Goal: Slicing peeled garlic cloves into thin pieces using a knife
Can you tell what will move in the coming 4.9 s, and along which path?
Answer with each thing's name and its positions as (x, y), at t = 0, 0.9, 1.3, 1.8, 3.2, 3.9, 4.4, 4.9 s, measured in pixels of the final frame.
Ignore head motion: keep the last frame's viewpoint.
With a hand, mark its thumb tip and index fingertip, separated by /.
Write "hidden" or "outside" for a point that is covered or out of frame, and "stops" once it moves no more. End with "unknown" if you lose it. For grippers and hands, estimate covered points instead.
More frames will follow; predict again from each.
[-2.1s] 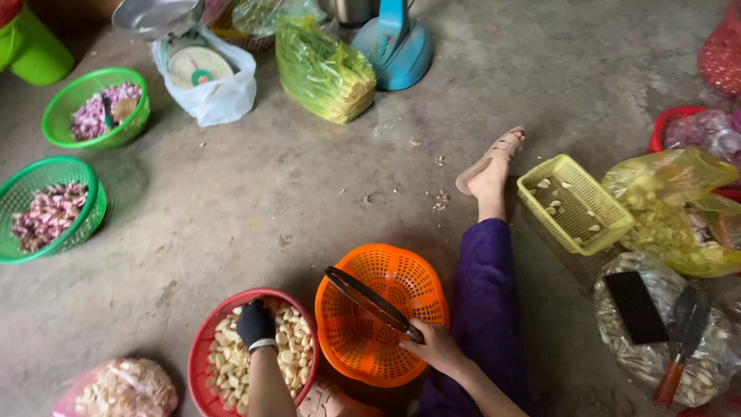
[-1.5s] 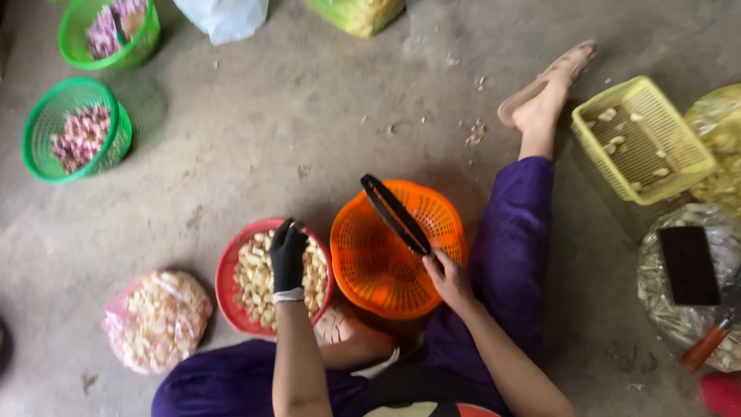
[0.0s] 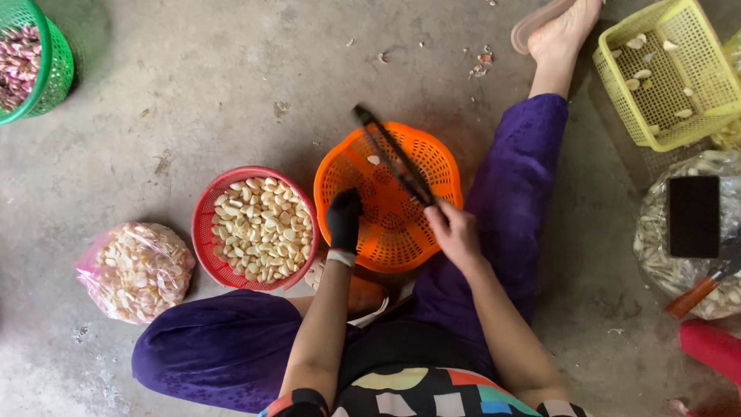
black slotted slicing knife: (395, 158) (372, 188) (364, 189) (370, 189) (362, 196) (362, 196) (362, 200) (367, 194)
left hand: (363, 205)/(358, 200) (358, 193)/(361, 187) (355, 210)/(360, 203) (333, 194)/(344, 183) (349, 200)/(352, 187) (344, 189)/(349, 189) (342, 197)/(349, 198) (350, 197)/(357, 200)
right hand: (429, 210)/(427, 200) (414, 226)/(414, 211) (406, 228)/(407, 212) (412, 227)/(415, 211) (403, 233)/(406, 220) (405, 231)/(410, 216) (403, 232)/(409, 219) (408, 229)/(418, 214)

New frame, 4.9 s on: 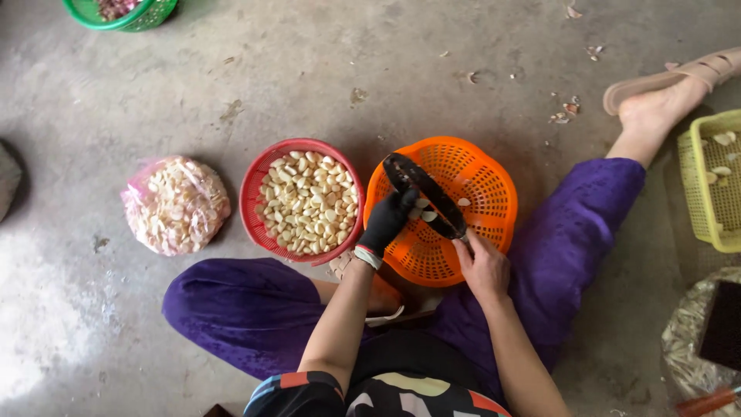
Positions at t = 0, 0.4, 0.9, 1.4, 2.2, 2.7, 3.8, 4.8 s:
black slotted slicing knife: (425, 196) (438, 186) (404, 198) (415, 191) (420, 193) (416, 199) (412, 194) (420, 191)
peeled garlic clove: hidden hidden hidden hidden hidden hidden (374, 185) (411, 201)
left hand: (408, 194)/(412, 199) (317, 200)/(316, 198) (379, 192)/(376, 185) (404, 193)/(405, 190) (402, 192)/(407, 181) (400, 186)/(396, 191) (368, 182)/(366, 177) (398, 202)/(403, 196)
right hand: (454, 242)/(467, 231) (459, 237)/(469, 229) (437, 244)/(444, 231) (446, 241)/(451, 227) (450, 243)/(456, 230) (447, 246)/(454, 230) (442, 245)/(444, 232) (449, 244)/(449, 232)

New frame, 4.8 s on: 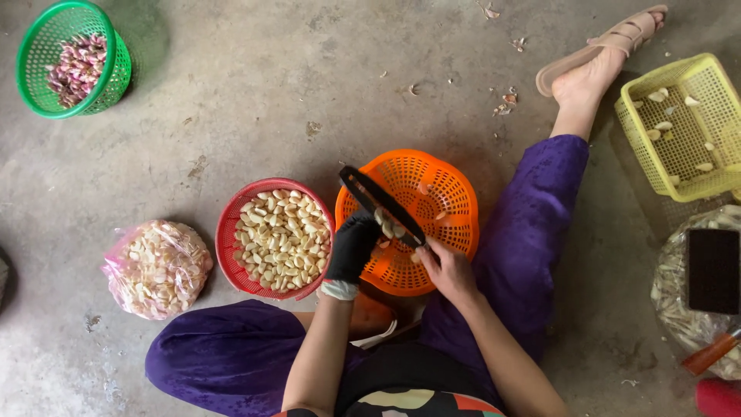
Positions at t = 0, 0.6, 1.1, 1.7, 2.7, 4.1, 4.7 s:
black slotted slicing knife: (383, 206) (383, 212) (388, 210) (382, 214) (387, 200) (355, 233) (387, 206)
peeled garlic clove: hidden hidden hidden (324, 212) (376, 220) hidden hidden
left hand: (366, 220)/(370, 213) (366, 216)/(370, 205) (353, 203)/(357, 212) (329, 214)/(321, 206) (377, 225)/(379, 221) (387, 202)/(366, 185) (372, 220)/(363, 197)
right hand: (419, 251)/(419, 240) (419, 251)/(425, 237) (420, 252)/(431, 241) (417, 255)/(426, 244) (417, 247)/(419, 238) (404, 269)/(405, 254) (416, 253)/(417, 246)

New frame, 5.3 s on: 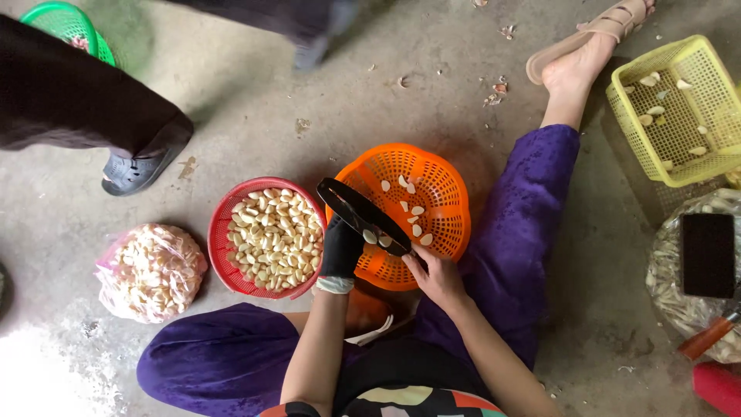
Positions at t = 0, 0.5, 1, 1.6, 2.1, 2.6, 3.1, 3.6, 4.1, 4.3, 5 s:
black slotted slicing knife: (365, 217) (371, 211) (371, 212) (380, 208) (381, 209) (367, 216) (365, 214) (374, 212) (371, 216) (373, 213) (389, 202)
peeled garlic clove: hidden hidden hidden hidden hidden (332, 214) (360, 233) hidden hidden hidden hidden
left hand: (365, 219)/(362, 210) (360, 215)/(363, 218) (356, 208)/(359, 211) (347, 201)/(345, 202) (300, 213)/(301, 218) (325, 215)/(324, 212) (356, 226)/(356, 223) (361, 221)/(355, 208) (355, 202)/(357, 212) (358, 208)/(357, 214) (338, 216)/(339, 213)
right hand: (407, 256)/(408, 244) (408, 252)/(414, 241) (408, 253)/(414, 240) (413, 251)/(422, 240) (410, 251)/(417, 249) (400, 257)/(403, 251) (403, 257)/(409, 245) (410, 255)/(416, 245) (408, 258)/(413, 245) (410, 254)/(418, 242) (420, 248)/(430, 236)

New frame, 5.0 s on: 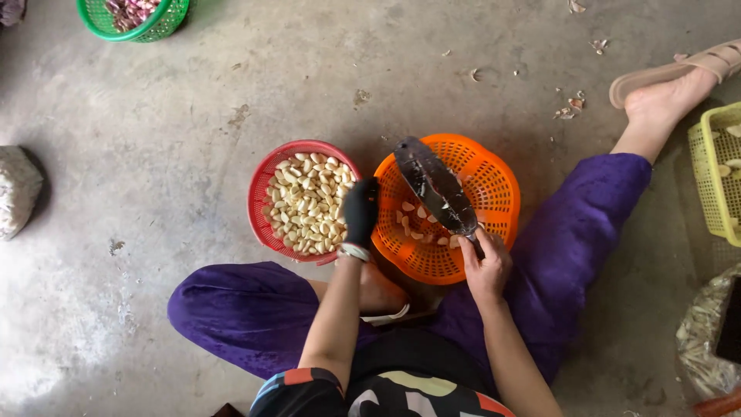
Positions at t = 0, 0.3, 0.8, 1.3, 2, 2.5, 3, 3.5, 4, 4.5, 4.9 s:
black slotted slicing knife: (437, 186) (437, 185) (416, 197) (401, 204) (411, 194) (412, 200) (410, 203) (428, 196) (429, 194) (404, 196) (408, 198)
peeled garlic clove: hidden hidden (354, 185) (375, 192) (411, 204) hidden hidden hidden hidden hidden hidden
peeled garlic clove: hidden hidden hidden hidden hidden hidden hidden hidden hidden (385, 191) (403, 217)
left hand: (377, 191)/(379, 187) (349, 182)/(344, 190) (355, 186)/(350, 181) (387, 201)/(388, 192) (402, 210)/(406, 208) (393, 198)/(403, 195) (397, 200)/(397, 203) (367, 192)/(366, 190) (336, 184)/(337, 191) (376, 189)/(380, 180) (400, 208)/(405, 204)
right hand: (459, 239)/(472, 229) (458, 237)/(470, 228) (443, 244)/(450, 226) (435, 249)/(435, 232) (440, 245)/(446, 226) (443, 247)/(451, 226) (442, 247)/(449, 226) (455, 246)/(469, 225) (453, 244)/(466, 223) (435, 246)/(439, 230) (437, 248)/(442, 230)

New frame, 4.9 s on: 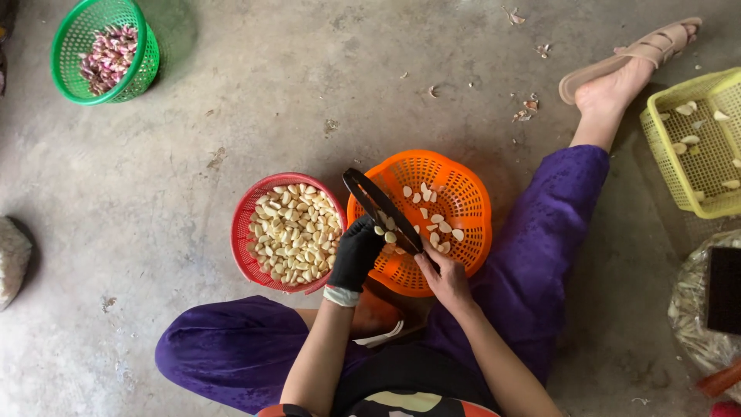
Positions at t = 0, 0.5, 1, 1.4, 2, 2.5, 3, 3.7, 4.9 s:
black slotted slicing knife: (383, 211) (390, 208) (395, 212) (392, 214) (407, 207) (408, 203) (397, 210) (376, 218) (387, 214)
peeled garlic clove: hidden hidden hidden hidden hidden hidden (320, 199) (369, 216) hidden
left hand: (375, 221)/(379, 217) (382, 223)/(384, 218) (382, 209)/(385, 202) (376, 212)/(381, 210) (345, 197)/(345, 199) (301, 204)/(303, 209) (319, 208)/(319, 210) (367, 215)/(369, 212) (378, 212)/(374, 211)
right hand: (416, 256)/(420, 238) (422, 256)/(427, 237) (427, 255)/(434, 234) (426, 256)/(431, 234) (437, 253)/(445, 231) (437, 251)/(442, 230) (428, 256)/(434, 237) (415, 261)/(420, 239) (421, 257)/(428, 235)

